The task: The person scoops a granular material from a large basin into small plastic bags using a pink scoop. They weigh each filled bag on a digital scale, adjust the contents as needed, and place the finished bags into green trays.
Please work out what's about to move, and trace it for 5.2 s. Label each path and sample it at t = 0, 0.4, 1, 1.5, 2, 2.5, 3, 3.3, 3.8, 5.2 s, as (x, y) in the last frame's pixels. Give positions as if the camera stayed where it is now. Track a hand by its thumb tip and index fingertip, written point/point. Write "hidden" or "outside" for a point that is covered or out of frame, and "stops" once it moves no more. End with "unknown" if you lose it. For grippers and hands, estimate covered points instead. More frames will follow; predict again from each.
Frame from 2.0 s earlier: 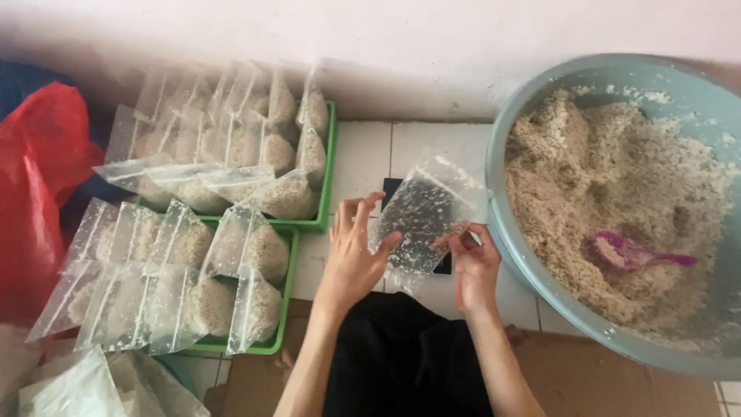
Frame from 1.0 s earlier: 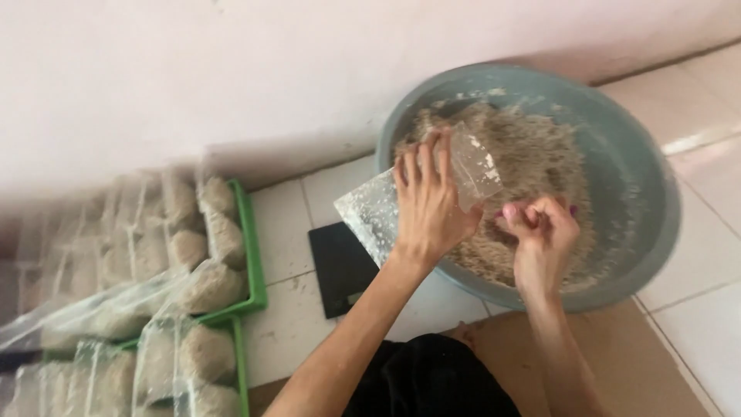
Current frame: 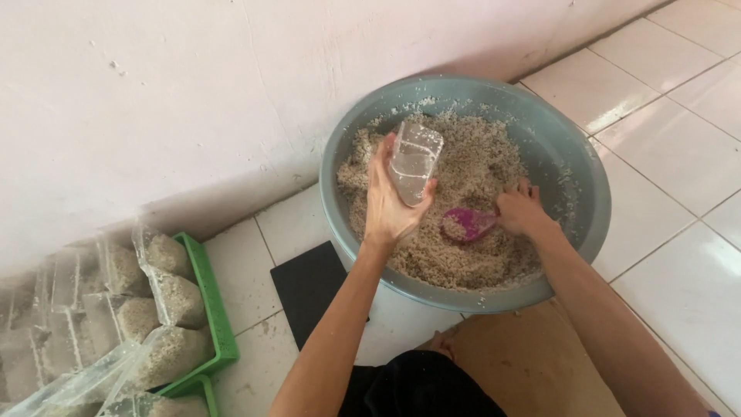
clear plastic zip bag: (412, 164) (411, 165) (404, 160) (424, 169) (426, 180) (418, 166) (417, 163) (413, 163) (417, 163) (411, 164)
pink plastic scoop: (477, 222) (477, 171) (464, 200) (514, 127) (456, 145) (494, 134) (468, 194) (480, 203) (506, 117) (475, 146)
left hand: (437, 186)/(387, 137) (437, 198)/(391, 146) (422, 184)/(386, 142) (440, 198)/(414, 148) (444, 209)/(412, 151) (437, 194)/(394, 146) (437, 191)/(393, 143) (437, 191)/(386, 140) (436, 186)/(391, 137) (430, 189)/(382, 143)
right hand: (495, 220)/(502, 214) (492, 174)/(501, 183) (477, 199)/(483, 203) (549, 122)/(560, 142) (474, 129)/(488, 138) (521, 125)/(528, 127) (483, 201)/(491, 196) (495, 200)/(504, 211) (536, 110)/(569, 121) (500, 144)/(504, 146)

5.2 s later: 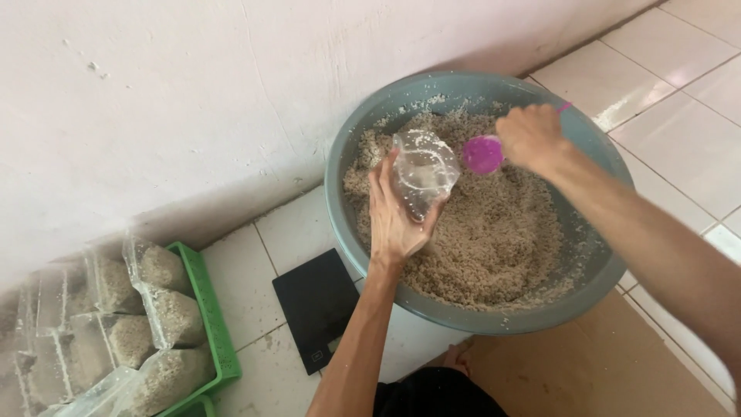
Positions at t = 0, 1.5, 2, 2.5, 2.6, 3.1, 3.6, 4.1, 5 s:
pink plastic scoop: (490, 152) (494, 110) (470, 119) (453, 135) (447, 140) (489, 118) (474, 213) (508, 222) (461, 124)
right hand: (514, 149)/(518, 151) (519, 90)/(563, 101) (485, 102)/(530, 102) (481, 106)/(501, 116) (477, 112)/(492, 121) (516, 111)/(544, 108) (495, 211)/(500, 209) (529, 212)/(532, 224) (480, 110)/(510, 126)

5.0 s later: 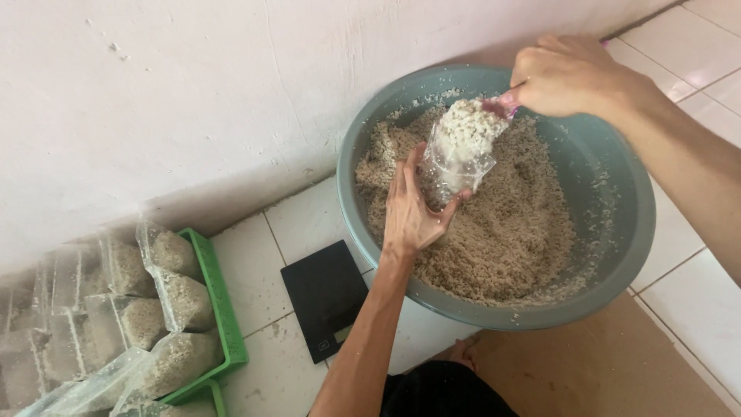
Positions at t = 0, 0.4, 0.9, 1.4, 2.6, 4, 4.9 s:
clear plastic zip bag: (454, 164) (455, 166) (453, 166) (454, 163) (477, 155) (481, 135) (486, 138)
pink plastic scoop: (486, 117) (472, 134) (540, 105) (523, 215) stops
left hand: (465, 194)/(420, 145) (466, 195)/(420, 147) (468, 196)/(421, 146) (471, 193)/(421, 141) (431, 173)/(410, 142) (416, 181)/(418, 139) (439, 174)/(415, 138)
right hand: (503, 104)/(533, 121) (500, 118)/(523, 121) (559, 99)/(610, 108) (450, 246)/(463, 200) (435, 195)/(456, 152) (454, 157)/(477, 149) (464, 156)/(488, 157)

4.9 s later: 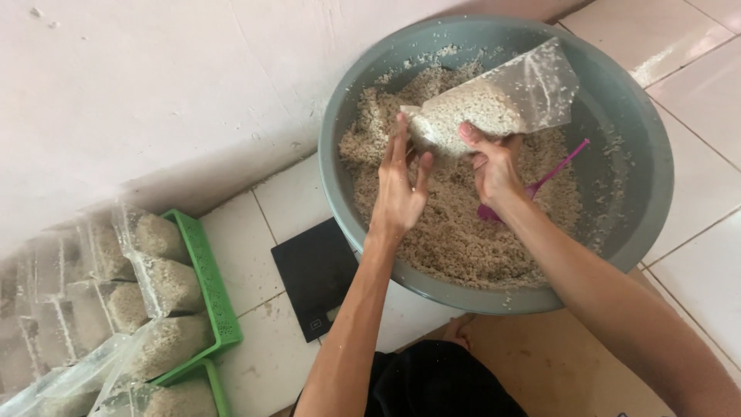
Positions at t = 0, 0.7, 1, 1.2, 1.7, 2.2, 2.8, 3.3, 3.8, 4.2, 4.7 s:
clear plastic zip bag: (486, 107) (488, 101) (455, 110) (440, 118) (443, 115) (480, 135) (477, 133) (472, 124) (472, 124) (475, 126) (484, 140)
pink plastic scoop: (512, 202) (512, 202) (512, 202) (512, 202) (512, 202) (512, 202) (512, 202) (512, 202) (516, 206) (523, 203) (625, 80)
left hand: (429, 152)/(402, 111) (438, 151)/(395, 104) (443, 179)/(396, 113) (450, 179)/(394, 111) (450, 174)/(399, 118) (457, 191)/(431, 133) (465, 196)/(435, 137) (458, 189)/(424, 129) (457, 189)/(422, 126) (459, 185)/(425, 128) (462, 201)/(435, 138)
right hand: (461, 128)/(490, 127) (444, 145)/(491, 100) (421, 155)/(441, 122) (442, 169)/(442, 137) (528, 99)/(488, 99) (554, 132)/(502, 99) (497, 78)/(494, 70) (572, 1)/(560, 3) (549, 196)/(554, 192) (572, 191)/(565, 198) (703, 59)/(701, 68)

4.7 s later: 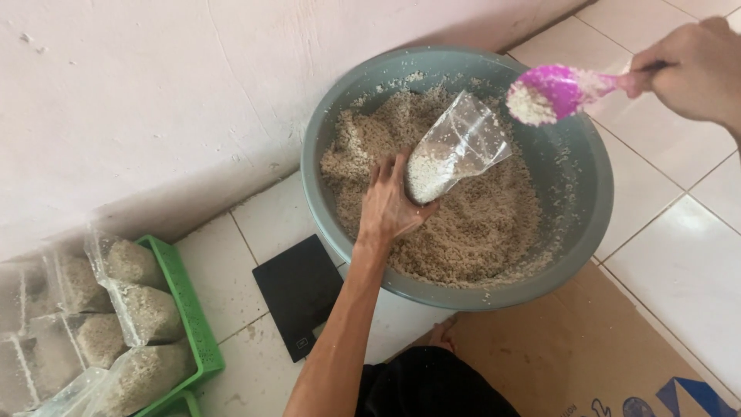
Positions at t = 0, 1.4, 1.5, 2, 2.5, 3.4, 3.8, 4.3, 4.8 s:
clear plastic zip bag: (454, 148) (443, 140) (444, 139) (442, 141) (412, 136) (421, 140) (439, 148) (465, 135) (494, 115)
pink plastic scoop: (565, 90) (496, 212) (473, 198) stops
left hand: (438, 205)/(410, 148) (442, 193)/(403, 152) (443, 194)/(404, 151) (440, 202)/(403, 146) (442, 184)/(390, 141) (444, 188)/(395, 142) (453, 211)/(404, 151) (447, 191)/(422, 170) (411, 155)/(395, 141)
right hand: (622, 76)/(622, 83) (524, 200)/(524, 200) (534, 160)/(504, 138) (477, 143)/(483, 147) (475, 114)/(467, 111) (456, 247)/(430, 189) (433, 219)/(444, 169) (450, 171)/(457, 131) (466, 140)/(494, 112)

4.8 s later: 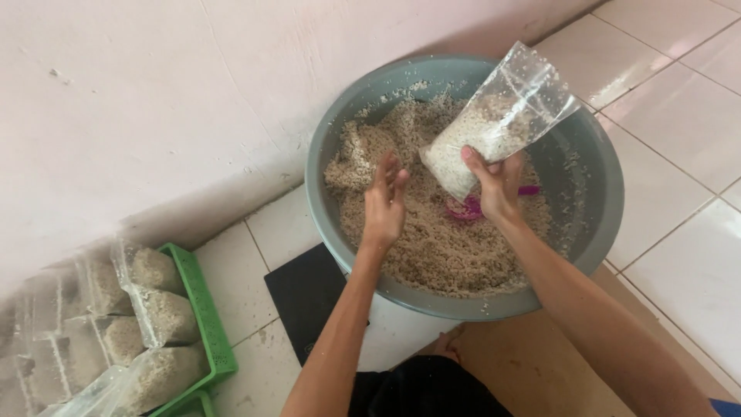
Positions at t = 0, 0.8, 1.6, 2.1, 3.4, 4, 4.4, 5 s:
clear plastic zip bag: (493, 123) (498, 127) (495, 127) (392, 211) (302, 302) (307, 281) (307, 279) (301, 280)
left hand: (406, 165)/(393, 151) (410, 175)/(410, 162) (425, 205)/(429, 197) (304, 315)/(289, 303) (271, 327)/(272, 299) (281, 315)/(277, 295) (291, 312)/(279, 290) (275, 318)/(268, 292)
right hand: (464, 148)/(494, 120) (467, 146)/(494, 131) (464, 151)/(493, 134) (360, 246)/(372, 211) (308, 333)/(299, 272) (324, 320)/(316, 274) (334, 323)/(319, 263) (335, 320)/(322, 257)

